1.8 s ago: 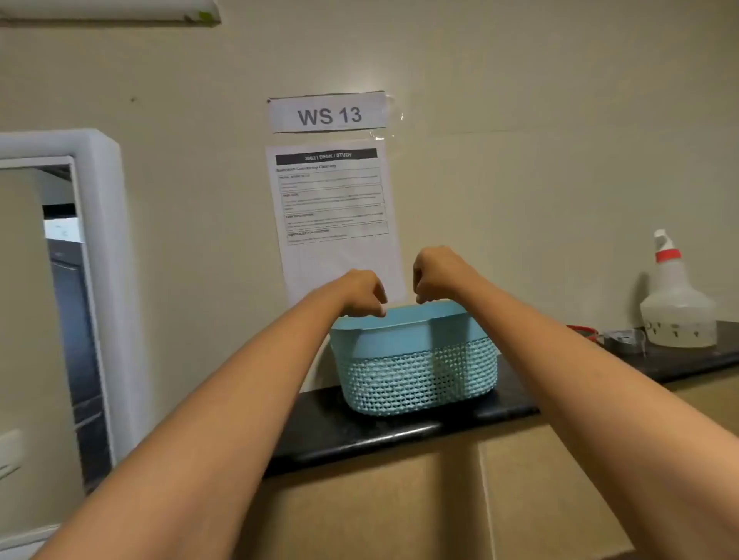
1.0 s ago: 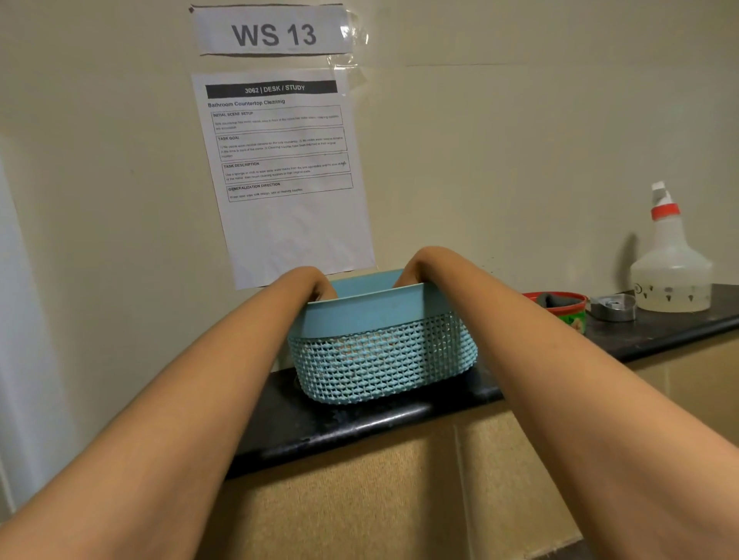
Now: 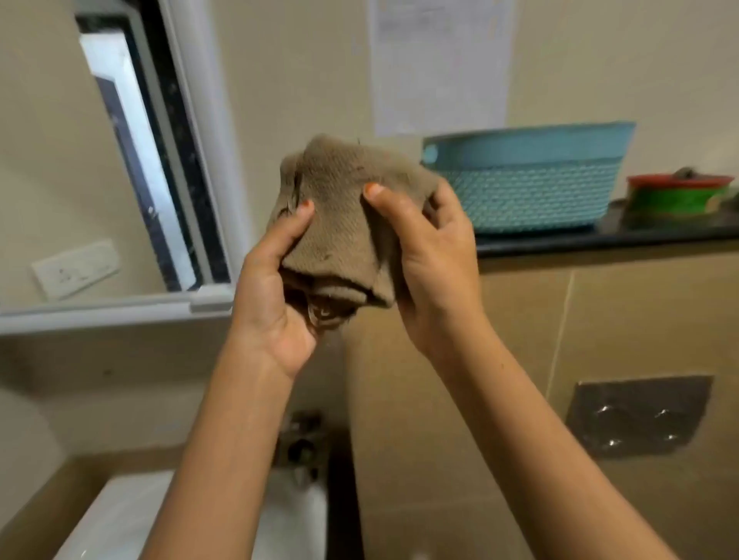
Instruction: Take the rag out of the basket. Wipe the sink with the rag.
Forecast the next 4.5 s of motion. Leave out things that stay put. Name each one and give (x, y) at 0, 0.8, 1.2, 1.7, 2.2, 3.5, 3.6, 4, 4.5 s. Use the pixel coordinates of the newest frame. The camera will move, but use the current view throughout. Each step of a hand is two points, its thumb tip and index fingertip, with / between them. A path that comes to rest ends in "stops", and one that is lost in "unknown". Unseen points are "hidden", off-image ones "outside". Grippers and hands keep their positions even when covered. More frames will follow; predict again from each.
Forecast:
brown folded rag: (344, 225) outside outside (76, 543) (123, 498) (84, 522) (68, 536) outside (111, 543)
left hand: (315, 210)/(339, 194) outside outside (80, 524)/(87, 535) (113, 500)/(113, 481) (65, 528)/(65, 517) (56, 539)/(59, 531) outside/(30, 553) (99, 558)/(110, 524)
right hand: (369, 193)/(385, 177) outside outside (91, 550)/(104, 504) (96, 525)/(119, 494) outside/(58, 540) outside outside outside/(104, 537)

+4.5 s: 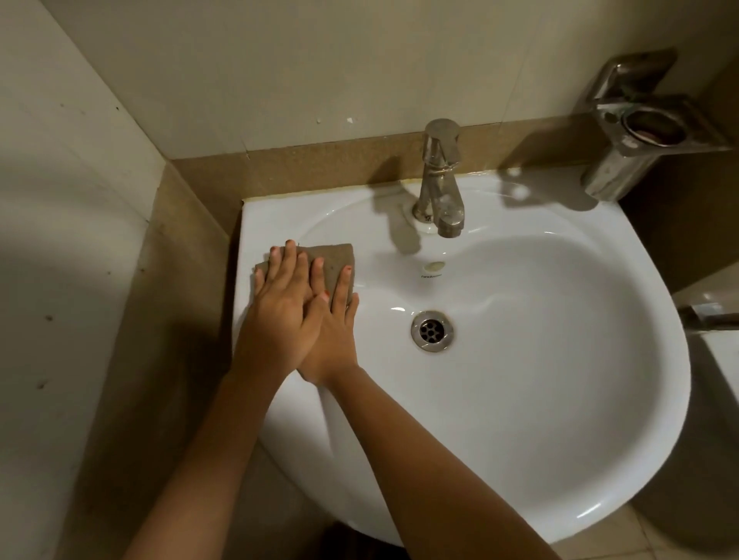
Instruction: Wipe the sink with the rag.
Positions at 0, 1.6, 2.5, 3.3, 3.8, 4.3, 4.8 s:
brown folded rag: (318, 271) (517, 236) (560, 224) (575, 233) (532, 262) (485, 316) (519, 297)
left hand: (322, 289)/(300, 248) (441, 293)/(421, 243) (495, 264)/(479, 210) (524, 270)/(517, 208) (479, 332)/(463, 276) (476, 341)/(457, 290) (472, 344)/(451, 314)
right hand: (275, 325)/(308, 263) (472, 238)/(521, 215) (507, 235)/(546, 221) (539, 259)/(569, 219) (487, 299)/(504, 246) (466, 350)/(447, 303) (488, 337)/(477, 285)

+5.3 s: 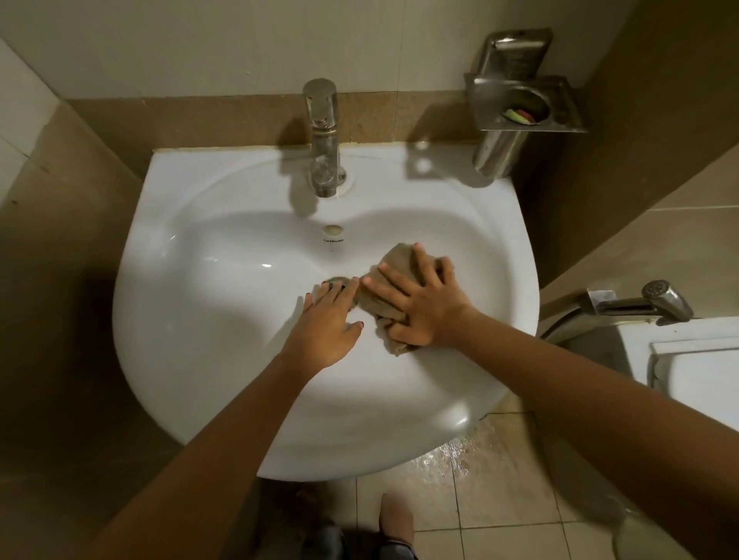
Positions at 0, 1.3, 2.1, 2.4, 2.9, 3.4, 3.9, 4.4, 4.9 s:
brown folded rag: (400, 289) (380, 329) (410, 352) (333, 437) (450, 394) (505, 293) (471, 225) (421, 212) (336, 219)
left hand: (360, 317)/(352, 281) (323, 330)/(308, 315) (357, 334)/(355, 357) (349, 342)/(345, 357) (425, 301)/(415, 314) (443, 271)/(430, 259) (447, 243)/(444, 227) (341, 276)/(332, 250) (281, 238)/(269, 197)
right hand: (385, 325)/(368, 276) (355, 363)/(348, 312) (405, 385)/(381, 341) (327, 483)/(296, 412) (466, 422)/(437, 366) (521, 331)/(489, 265) (454, 257)/(472, 196) (383, 248)/(408, 192) (319, 248)/(329, 201)

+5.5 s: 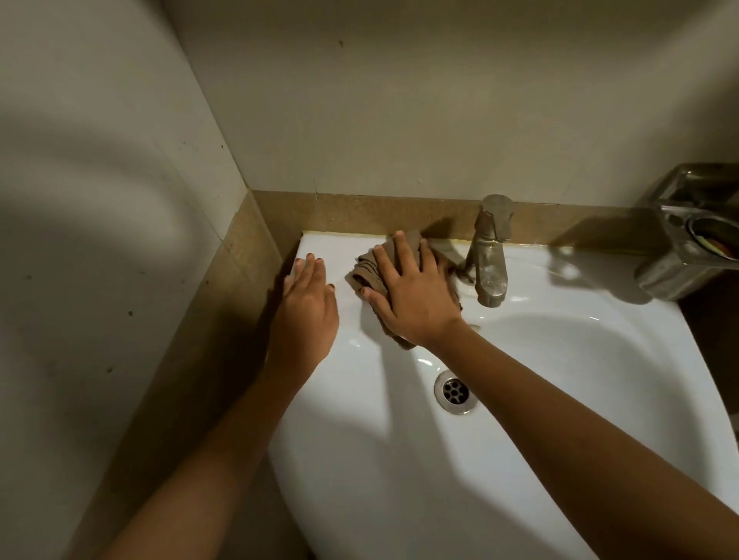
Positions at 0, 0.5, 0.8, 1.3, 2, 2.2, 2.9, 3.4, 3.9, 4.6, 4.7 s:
brown folded rag: (398, 277) (325, 277) (315, 286) (287, 366) (325, 526) outside (318, 423) (364, 361) (390, 378) (403, 405) (427, 400)
left hand: (321, 284)/(309, 259) (256, 307)/(262, 307) (236, 311)/(241, 302) (244, 386)/(252, 362) (291, 519)/(254, 484) (330, 543)/(285, 502) (314, 378)/(282, 341) (342, 360)/(322, 320) (343, 355)/(323, 314) (365, 408)/(346, 389) (367, 409)/(346, 386)
right hand: (365, 284)/(381, 245) (291, 281)/(291, 246) (278, 303)/(274, 265) (237, 397)/(233, 377) outside/(283, 483) outside/(312, 512) (276, 423)/(299, 359) (339, 358)/(355, 315) (367, 355)/(408, 332) (365, 401)/(381, 355) (386, 394)/(406, 353)

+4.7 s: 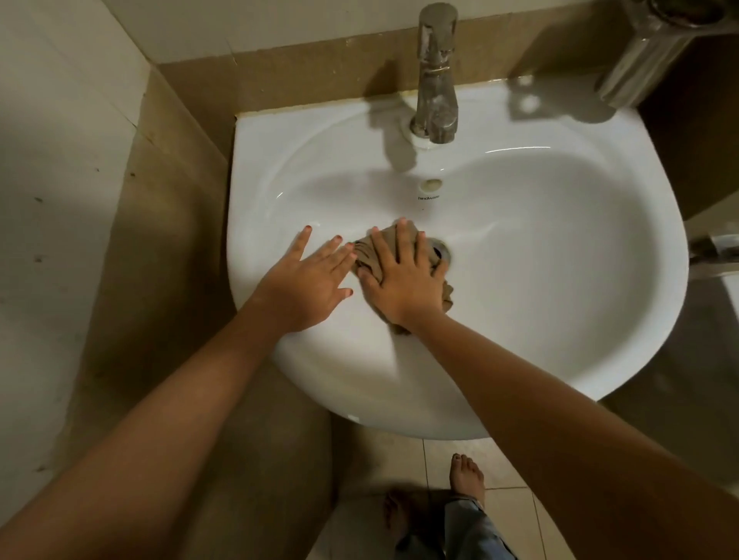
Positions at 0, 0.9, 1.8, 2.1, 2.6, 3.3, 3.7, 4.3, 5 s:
brown folded rag: (402, 268) (365, 364) (437, 326) (396, 370) (436, 412) (476, 366) (448, 313) (419, 260) (529, 231)
left hand: (343, 283)/(321, 272) (347, 314)/(349, 303) (367, 299)/(354, 296) (346, 311)/(339, 322) (408, 338)/(403, 348) (422, 333)/(401, 332) (395, 296)/(384, 267) (378, 255)/(369, 223) (432, 255)/(420, 215)
right hand: (361, 269)/(374, 228) (317, 349)/(330, 298) (405, 337)/(396, 294) (355, 375)/(350, 326) (420, 445)/(387, 377) (442, 386)/(430, 330) (389, 326)/(389, 273) (380, 278)/(371, 238) (485, 229)/(510, 180)

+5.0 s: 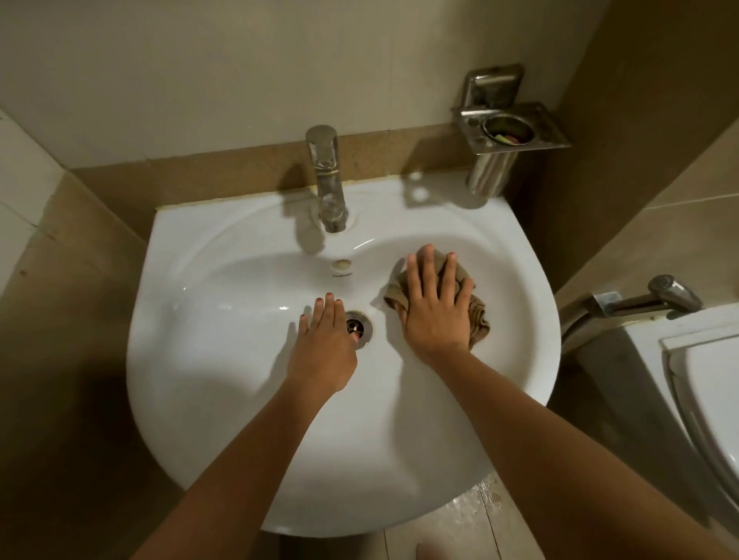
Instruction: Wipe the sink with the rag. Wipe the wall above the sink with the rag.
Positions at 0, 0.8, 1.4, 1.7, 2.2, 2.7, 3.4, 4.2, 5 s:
brown folded rag: (436, 300) (346, 290) (213, 268) (212, 254) (287, 227) (346, 257) (379, 231) (384, 262) (315, 194)
left hand: (347, 328)/(335, 291) (283, 291)/(256, 246) (159, 270)/(112, 245) (139, 265)/(95, 255) (231, 244)/(209, 212) (284, 251)/(284, 216) (316, 236)/(316, 231) (248, 252)/(249, 210) (204, 200)/(178, 138)
right hand: (398, 300)/(414, 256) (312, 275)/(371, 253) (152, 279)/(168, 226) (142, 284)/(139, 250) (224, 240)/(248, 204) (294, 271)/(304, 236) (356, 194)/(368, 192) (352, 231)/(343, 208) (315, 171)/(296, 164)

